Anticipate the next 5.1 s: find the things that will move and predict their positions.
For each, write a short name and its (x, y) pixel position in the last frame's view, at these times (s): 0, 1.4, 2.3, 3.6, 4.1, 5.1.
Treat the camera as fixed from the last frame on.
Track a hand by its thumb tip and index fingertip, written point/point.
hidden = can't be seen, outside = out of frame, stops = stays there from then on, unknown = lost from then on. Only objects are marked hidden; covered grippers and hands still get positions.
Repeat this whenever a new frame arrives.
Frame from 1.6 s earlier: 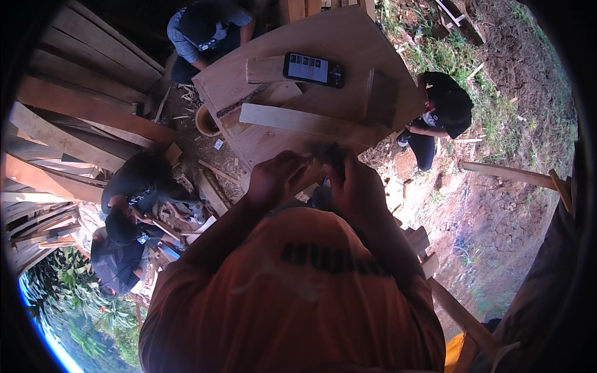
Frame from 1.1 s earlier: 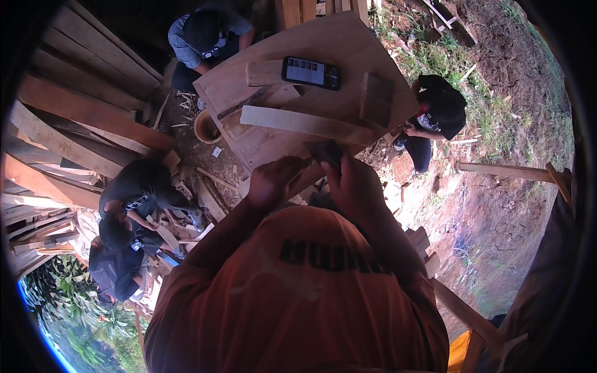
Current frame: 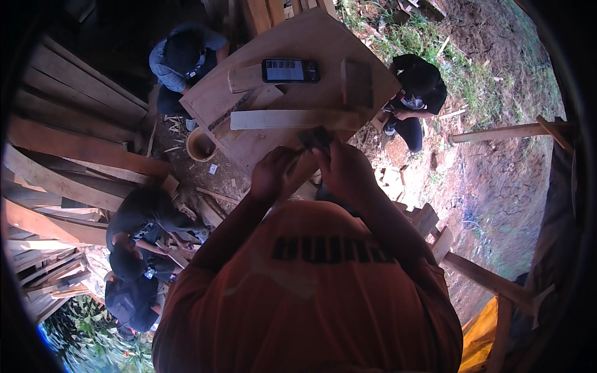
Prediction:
small hatchet with wooden handle: (319, 141) (451, 144) (313, 152) (330, 152) (297, 145) (302, 137)
small flat piece of wood: (300, 154) (296, 156) (260, 152) (285, 156) (285, 159) (290, 154)
left hand: (296, 162)/(302, 150) (289, 161)/(290, 154) (254, 155)/(250, 145) (283, 162)/(282, 155) (284, 165)/(284, 158) (288, 158)/(288, 152)
right hand: (316, 153)/(328, 148) (450, 154)/(449, 141) (317, 162)/(322, 152) (330, 168)/(338, 162) (300, 159)/(311, 154) (305, 153)/(314, 145)

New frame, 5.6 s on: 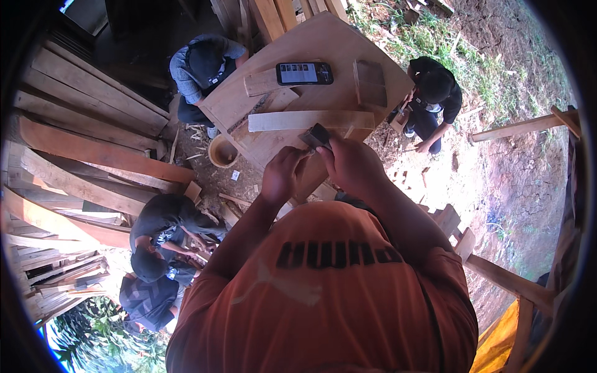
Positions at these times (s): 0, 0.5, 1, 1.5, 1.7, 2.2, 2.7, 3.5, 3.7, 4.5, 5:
small hatchet with wooden handle: (318, 137) (320, 138) (323, 133) (316, 133) (315, 132) (324, 137) (331, 144) (323, 147) (327, 145) (316, 143) (318, 142)
small flat piece of wood: (308, 153) (309, 153) (311, 149) (310, 148) (310, 149) (314, 150) (323, 153) (299, 162) (289, 167) (306, 158) (310, 159)
left hand: (306, 160)/(307, 154) (310, 161)/(309, 154) (310, 158)/(310, 151) (308, 156)/(309, 150) (308, 154)/(307, 148) (313, 154)/(314, 146) (316, 159)/(320, 151) (287, 169)/(287, 164) (283, 168)/(281, 163) (306, 162)/(302, 157) (312, 165)/(305, 157)
right hand: (322, 152)/(331, 146) (324, 152)/(334, 147) (325, 149)/(334, 143) (321, 148)/(329, 144) (321, 145)/(328, 141) (327, 150)/(334, 141) (336, 154)/(343, 151) (328, 154)/(333, 155) (336, 150)/(339, 152) (320, 158)/(330, 153) (322, 157)/(331, 154)

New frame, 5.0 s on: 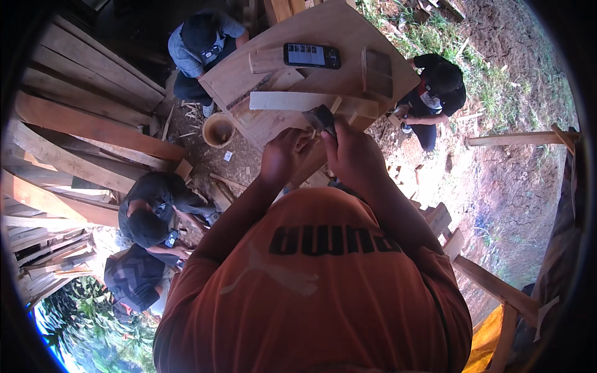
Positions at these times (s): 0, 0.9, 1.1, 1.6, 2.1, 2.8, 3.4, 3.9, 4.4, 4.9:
small hatchet with wooden handle: (322, 118) (325, 117) (325, 120) (325, 121) (326, 118) (324, 118) (331, 120) (326, 131) (323, 133) (332, 141)
left hand: (312, 143)/(306, 133) (316, 141)/(312, 134) (314, 142)/(309, 140) (313, 143)/(308, 141) (316, 141)/(312, 137) (315, 139)/(313, 133) (317, 143)/(315, 136) (285, 151)/(275, 138) (296, 167)/(288, 153) (311, 155)/(309, 145)
right hand: (325, 134)/(334, 132) (328, 133)/(339, 132) (328, 134)/(338, 132) (328, 135)/(337, 132) (328, 134)/(339, 132) (327, 132)/(337, 129) (330, 135)/(340, 132) (330, 146)/(337, 140) (323, 147)/(330, 140) (334, 173)/(338, 153)

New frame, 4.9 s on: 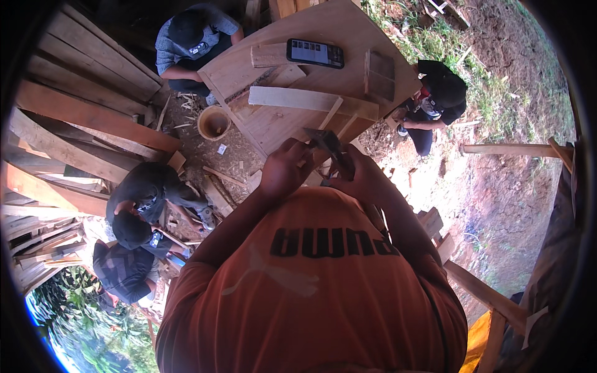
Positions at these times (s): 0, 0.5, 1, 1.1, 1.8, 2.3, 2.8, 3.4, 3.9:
small hatchet with wooden handle: (332, 145) (329, 143) (327, 146) (325, 146) (327, 148) (316, 154) (357, 146) (408, 198) (348, 231)
small flat piece of wood: (310, 145) (303, 142) (303, 144) (299, 143) (303, 144) (293, 158) (283, 171) hidden hidden
left hand: (310, 159)/(308, 148) (304, 150)/(302, 139) (295, 163)/(290, 139) (302, 163)/(297, 139) (303, 164)/(295, 143) (302, 163)/(294, 146) (294, 171)/(291, 162) (336, 203)/(334, 193) (312, 209)/(305, 204)
right hand: (332, 179)/(337, 158) (353, 182)/(359, 169) (350, 181)/(357, 170) (349, 180)/(358, 171) (346, 178)/(353, 171) (339, 179)/(348, 175) (360, 179)/(366, 175) (399, 209)/(395, 210) (347, 231)/(343, 234)

